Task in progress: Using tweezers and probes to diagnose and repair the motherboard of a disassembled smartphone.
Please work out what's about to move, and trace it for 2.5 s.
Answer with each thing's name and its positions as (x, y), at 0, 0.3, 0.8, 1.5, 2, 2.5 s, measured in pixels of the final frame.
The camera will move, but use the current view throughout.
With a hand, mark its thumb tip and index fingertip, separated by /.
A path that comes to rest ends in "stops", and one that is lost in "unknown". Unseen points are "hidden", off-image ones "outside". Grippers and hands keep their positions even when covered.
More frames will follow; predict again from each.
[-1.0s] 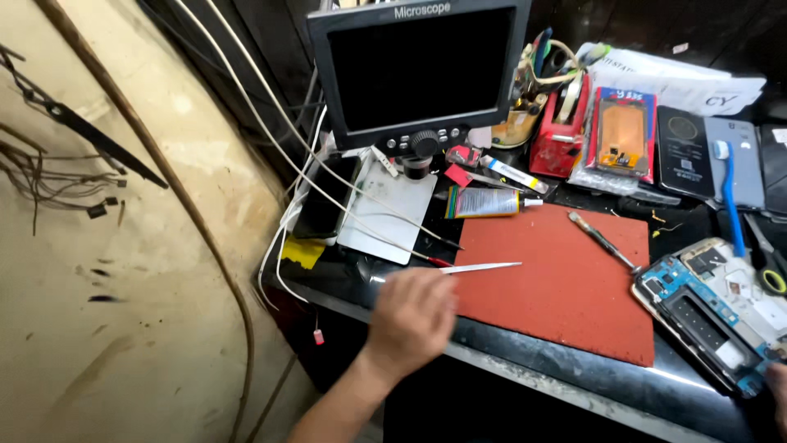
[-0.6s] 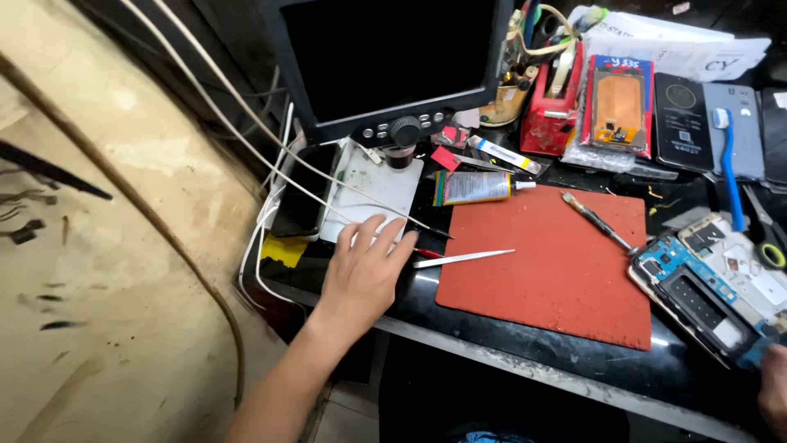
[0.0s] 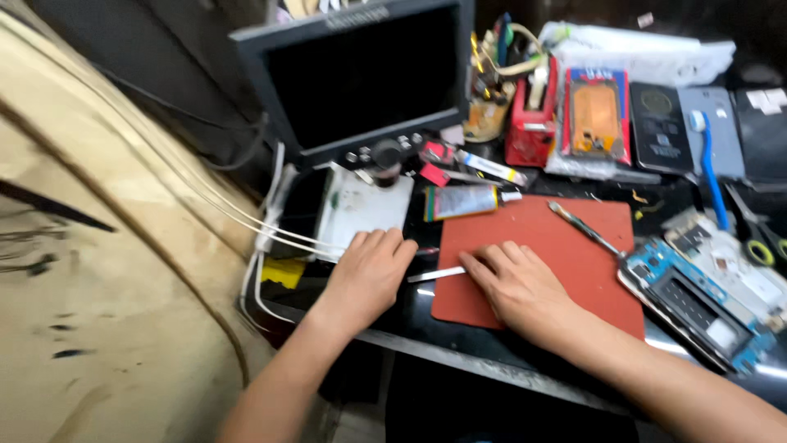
red and black test probes with white leads: (400, 252) (316, 264) (249, 319) (203, 274) hidden hidden
silver metal tweezers: (455, 271) (471, 264) (488, 269) (473, 299) stops
left hand: (397, 260)/(406, 254) (307, 276)/(319, 265) (235, 337)/(243, 330) (228, 288)/(212, 272) unknown
right hand: (481, 280)/(470, 262) (506, 281)/(498, 272) (516, 285)/(514, 278) (441, 230)/(426, 194) unknown

